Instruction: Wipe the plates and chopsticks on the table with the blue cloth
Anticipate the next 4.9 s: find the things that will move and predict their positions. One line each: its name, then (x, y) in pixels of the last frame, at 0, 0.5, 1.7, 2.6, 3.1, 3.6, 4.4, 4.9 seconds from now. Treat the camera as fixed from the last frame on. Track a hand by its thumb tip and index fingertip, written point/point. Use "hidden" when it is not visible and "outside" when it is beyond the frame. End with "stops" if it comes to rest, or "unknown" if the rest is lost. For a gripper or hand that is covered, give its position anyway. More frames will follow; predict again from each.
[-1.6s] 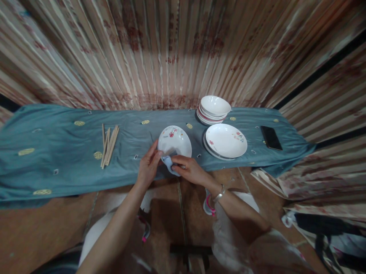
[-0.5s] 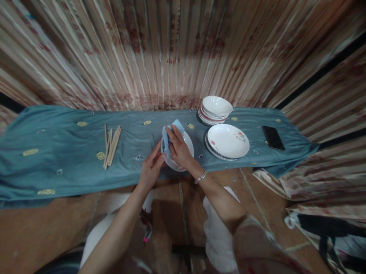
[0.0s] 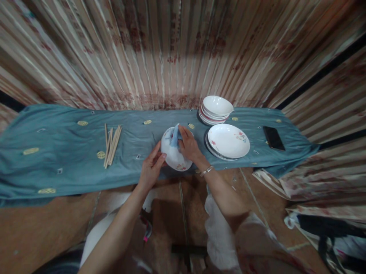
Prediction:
white floral plate: (177, 148) (176, 148) (176, 147) (176, 148) (178, 150) (177, 149) (170, 135) (165, 138)
blue cloth: (174, 137) (184, 143) (176, 165) (171, 159) (179, 161) (190, 143) (163, 139) (174, 128)
left hand: (166, 154)/(161, 142) (165, 153)/(160, 141) (165, 151)/(160, 141) (164, 154)/(159, 144) (170, 161)/(169, 151) (176, 161)/(173, 160) (153, 145)/(156, 144) (153, 140)/(159, 139)
right hand: (181, 140)/(178, 126) (190, 146)/(188, 136) (182, 168)/(176, 164) (171, 164)/(169, 165) (180, 166)/(179, 166) (189, 153)/(184, 147) (152, 160)/(149, 140) (167, 135)/(166, 118)

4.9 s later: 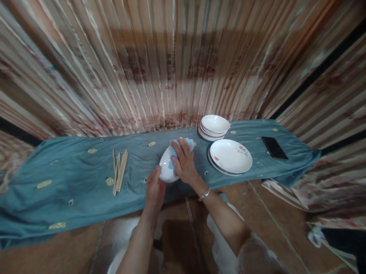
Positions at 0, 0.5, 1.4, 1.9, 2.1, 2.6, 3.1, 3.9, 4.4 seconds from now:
white floral plate: (172, 161) (168, 161) (164, 162) (164, 160) (165, 160) (166, 160) stops
blue cloth: (180, 151) (178, 154) (180, 165) (175, 168) (173, 165) (176, 157) (182, 155) (183, 164) (175, 173)
left hand: (161, 164)/(166, 162) (154, 163)/(159, 156) (149, 166)/(156, 158) (148, 166)/(156, 159) (149, 166)/(156, 159) (154, 164)/(159, 158) stops
right hand: (173, 158)/(172, 142) (178, 154)/(178, 142) (174, 172)/(176, 158) (165, 183)/(166, 165) (161, 183)/(164, 163) (165, 172)/(172, 151) (170, 166)/(178, 149) (173, 175)/(179, 158) (165, 192)/(170, 168)

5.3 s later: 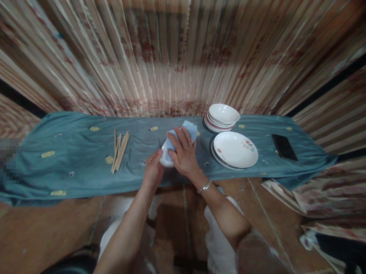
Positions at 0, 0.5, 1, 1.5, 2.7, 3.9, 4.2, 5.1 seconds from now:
white floral plate: (174, 148) (175, 148) (175, 147) (169, 146) (159, 148) (167, 144) (166, 146) (170, 145)
blue cloth: (182, 136) (187, 138) (190, 142) (184, 145) (177, 160) (171, 155) (173, 155) (174, 157)
left hand: (163, 149)/(166, 148) (163, 150)/(167, 150) (162, 151)/(165, 150) (153, 147)/(159, 144) (142, 148)/(147, 143) (158, 151)/(162, 152) (159, 151)/(164, 152) (162, 151)/(165, 157)
right hand: (169, 150)/(168, 135) (188, 137)/(183, 126) (195, 135)/(189, 130) (192, 137)/(185, 133) (164, 170)/(175, 152) (168, 168)/(158, 153) (165, 168)/(169, 146) (170, 173)/(162, 156)

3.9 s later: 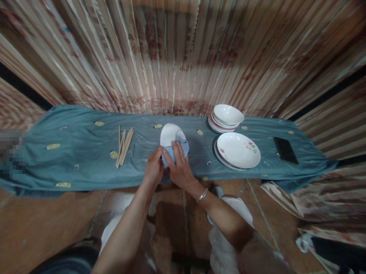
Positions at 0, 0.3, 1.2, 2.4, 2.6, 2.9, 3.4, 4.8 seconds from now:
white floral plate: (173, 141) (171, 143) (175, 142) (168, 147) (167, 149) (166, 150) (168, 150) (177, 148)
blue cloth: (175, 152) (177, 152) (178, 154) (176, 158) (178, 161) (183, 157) (186, 149) (189, 155)
right hand: (171, 165)/(163, 150) (169, 165)/(174, 143) (173, 169)/(166, 152) (176, 169)/(163, 158) (169, 176)/(165, 159) (168, 177)/(173, 153) (178, 156)/(179, 143) (174, 169)/(183, 145)

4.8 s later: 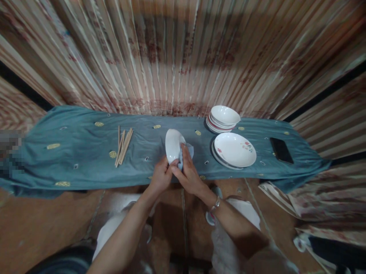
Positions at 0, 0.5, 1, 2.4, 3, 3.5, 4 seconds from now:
white floral plate: (175, 148) (184, 148) (184, 151) (202, 154) (227, 147) (234, 148) (233, 148)
blue cloth: (186, 154) (194, 159) (199, 156) (228, 174) (252, 160) (259, 161) (257, 162)
left hand: (177, 161)/(180, 160) (186, 168)/(191, 170) (188, 170)/(190, 168) (185, 159)/(182, 153) (211, 154)/(208, 148) (219, 151)/(216, 145) (219, 151)/(217, 145)
right hand: (172, 167)/(181, 145) (184, 165)/(192, 144) (191, 153)/(192, 141) (223, 157)/(217, 155) (250, 149)/(248, 141) (254, 150)/(255, 145) (253, 151)/(255, 147)

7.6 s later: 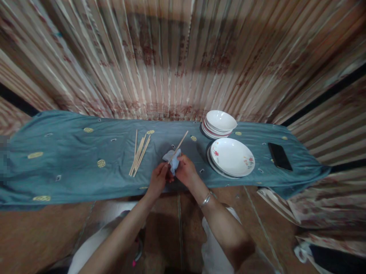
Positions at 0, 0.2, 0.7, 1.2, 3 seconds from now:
blue cloth: (172, 159) (170, 156) (172, 158) (187, 146) hidden
single wooden chopstick: (177, 148) (176, 145) (180, 148) (178, 163) (174, 149)
left hand: (171, 163)/(171, 168) (170, 160)/(170, 167) (177, 163)/(176, 172) (174, 169)/(172, 174) (167, 169)/(166, 177)
right hand: (176, 156)/(175, 155) (172, 158)/(171, 155) (174, 156)/(173, 161) (188, 144)/(187, 148) unknown

